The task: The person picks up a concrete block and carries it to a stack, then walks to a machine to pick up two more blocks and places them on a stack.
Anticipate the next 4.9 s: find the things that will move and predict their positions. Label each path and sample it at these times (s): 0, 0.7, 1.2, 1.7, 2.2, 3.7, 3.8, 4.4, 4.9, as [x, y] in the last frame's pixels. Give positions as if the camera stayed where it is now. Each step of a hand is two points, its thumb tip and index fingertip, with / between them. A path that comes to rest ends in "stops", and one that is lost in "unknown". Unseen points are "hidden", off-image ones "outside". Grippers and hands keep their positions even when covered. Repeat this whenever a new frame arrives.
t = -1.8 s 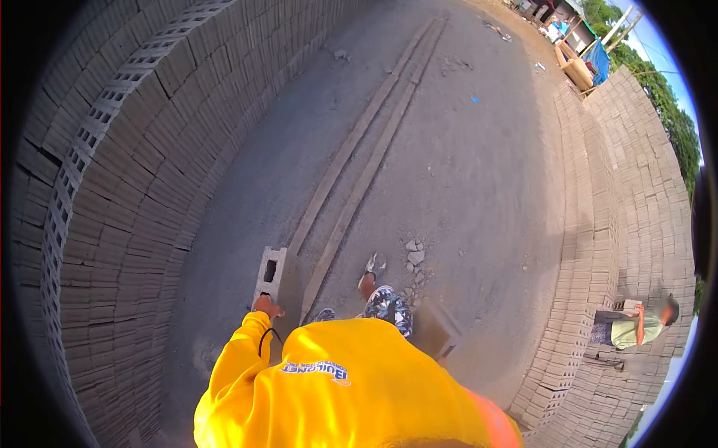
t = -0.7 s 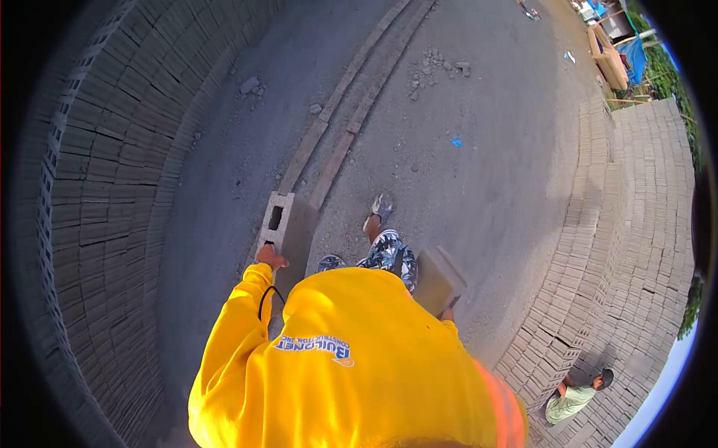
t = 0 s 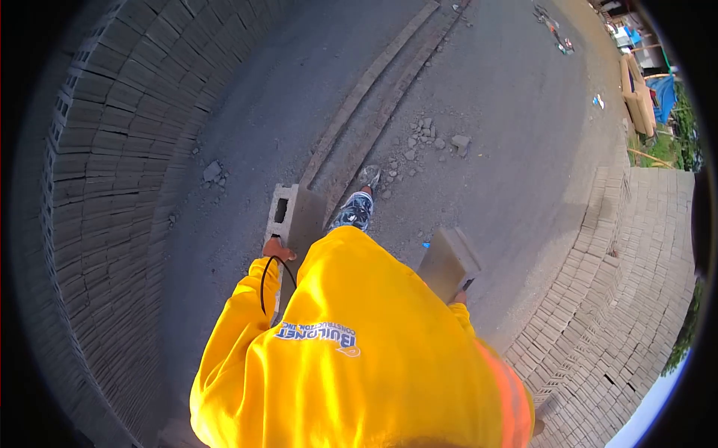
gray hollow concrete block: [449, 267] [489, 69] outside outside outside outside stops
gray hollow concrete block: [291, 232] [338, 40] [343, 1] outside outside outside outside outside outside
left hand: [292, 256]/[278, 237] [353, 41]/[334, 42] outside outside outside outside outside outside outside
right hand: [460, 285]/[453, 288] [500, 78]/[493, 84] outside outside outside outside outside outside outside

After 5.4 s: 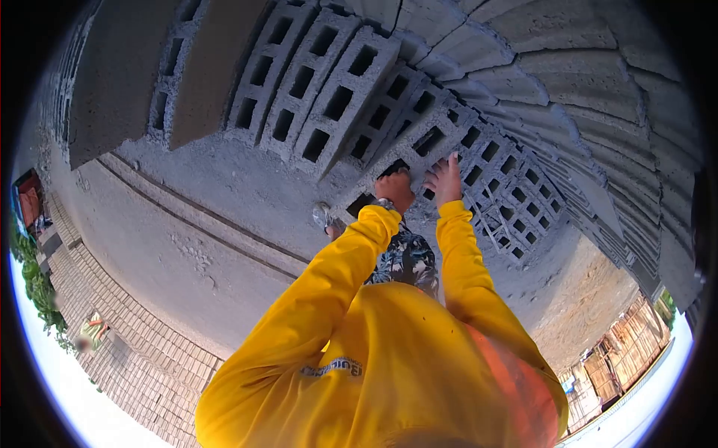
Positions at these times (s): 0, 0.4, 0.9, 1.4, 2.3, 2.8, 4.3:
gray hollow concrete block: [404, 162] [407, 159] [380, 173] [380, 173] [393, 176] [392, 165] [347, 162]
left hand: [406, 188]/[402, 177] [357, 182]/[346, 172] [314, 153]/[308, 166] [314, 157]/[310, 170] [362, 220]/[354, 221] [357, 211]/[348, 217] [244, 298]/[245, 296]
right hand: [455, 155]/[439, 158] [419, 97]/[438, 95] [362, 68]/[378, 80] [362, 69]/[378, 74] [409, 169]/[424, 153] [405, 158]/[415, 153] [356, 239]/[369, 228]

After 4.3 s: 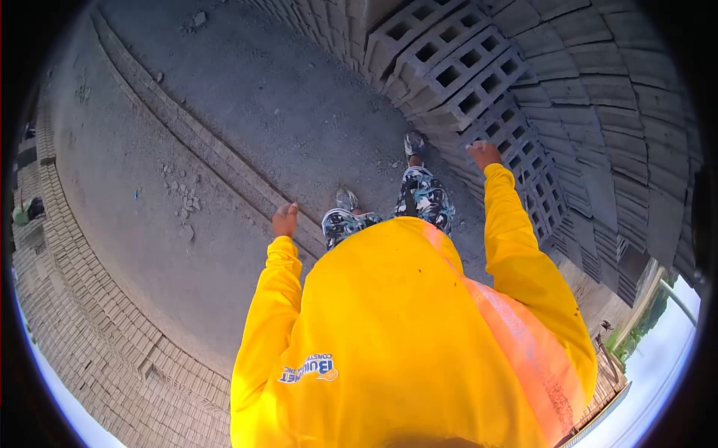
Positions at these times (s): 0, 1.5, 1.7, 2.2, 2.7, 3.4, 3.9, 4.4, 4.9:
left hand: [285, 214]/[282, 217] [100, 101]/[104, 101] [88, 71]/[91, 73] [93, 44]/[95, 47] unknown
right hand: [465, 156]/[472, 153] [169, 12]/[175, 12] outside/[174, 1] unknown

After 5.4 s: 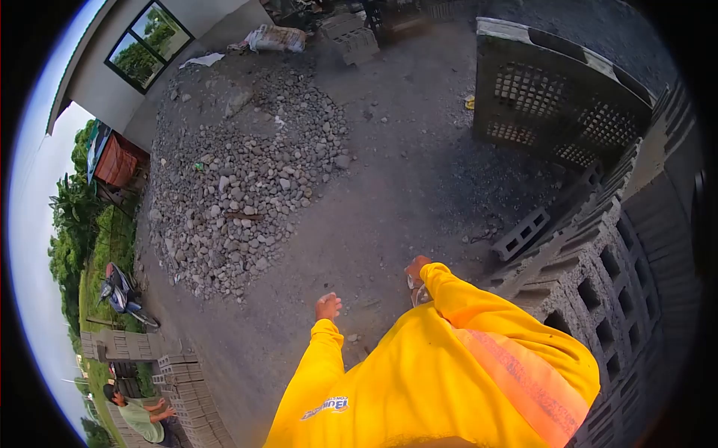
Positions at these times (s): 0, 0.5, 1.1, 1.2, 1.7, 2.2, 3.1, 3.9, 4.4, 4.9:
left hand: [332, 294]/[335, 295] [342, 222]/[341, 226] [376, 40]/[376, 44] [387, 42]/[386, 46] [405, 29]/[403, 33] outside outside outside outside outside
right hand: [408, 274]/[412, 272] [430, 159]/[433, 163] [444, 45]/[444, 50] [451, 41]/[450, 46] [472, 23]/[472, 26] [485, 20]/[485, 23] outside outside outside outside

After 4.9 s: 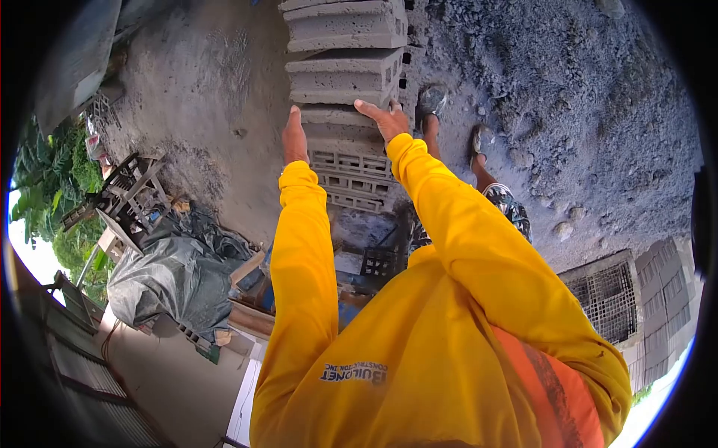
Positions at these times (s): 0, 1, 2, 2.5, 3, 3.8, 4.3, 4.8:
gray hollow concrete block: [342, 127] [541, 187] [512, 299] [529, 333] [518, 349] [498, 340] [490, 352] [485, 360]
gray hollow concrete block: [342, 77] [372, 63] [515, 176] [556, 197] [583, 242] [553, 315] [527, 338] [520, 344]
left hand: [296, 108]/[299, 113] [396, 101]/[391, 94] [511, 216]/[515, 189] [558, 223]/[561, 210] [583, 268]/[590, 256] [550, 331]/[557, 326] [526, 350]/[530, 346] [517, 353]/[521, 349]
right hand: [360, 106]/[395, 102] [539, 208]/[558, 198] [501, 305]/[510, 291] [518, 338]/[526, 327] [511, 352]/[514, 346] [496, 343]/[494, 338] [485, 355]/[482, 351] [486, 359]/[485, 356]

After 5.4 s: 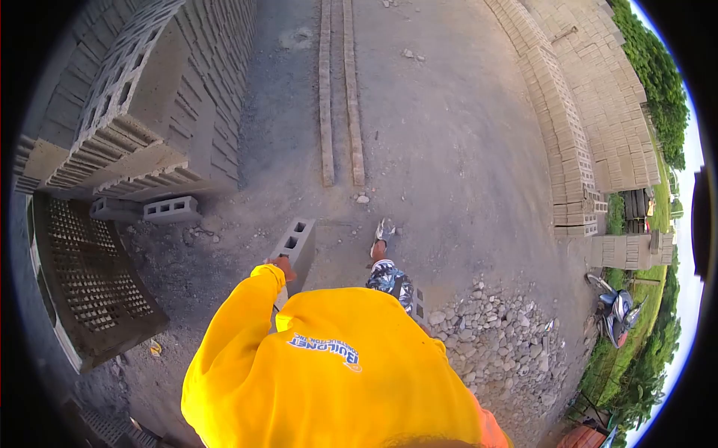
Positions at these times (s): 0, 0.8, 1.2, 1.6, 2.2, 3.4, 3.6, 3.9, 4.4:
gray hollow concrete block: [418, 305] [467, 107] [453, 47] outside outside hidden hidden outside outside
gray hollow concrete block: [293, 255] [370, 98] [376, 29] outside outside outside outside outside outside
left hand: [293, 276]/[284, 265] [380, 110]/[368, 112] [385, 33]/[371, 35] outside outside outside outside outside outside
right hand: [403, 338]/[414, 324] [474, 119]/[473, 118] [456, 53]/[455, 55] [439, 2]/[435, 3] outside unknown

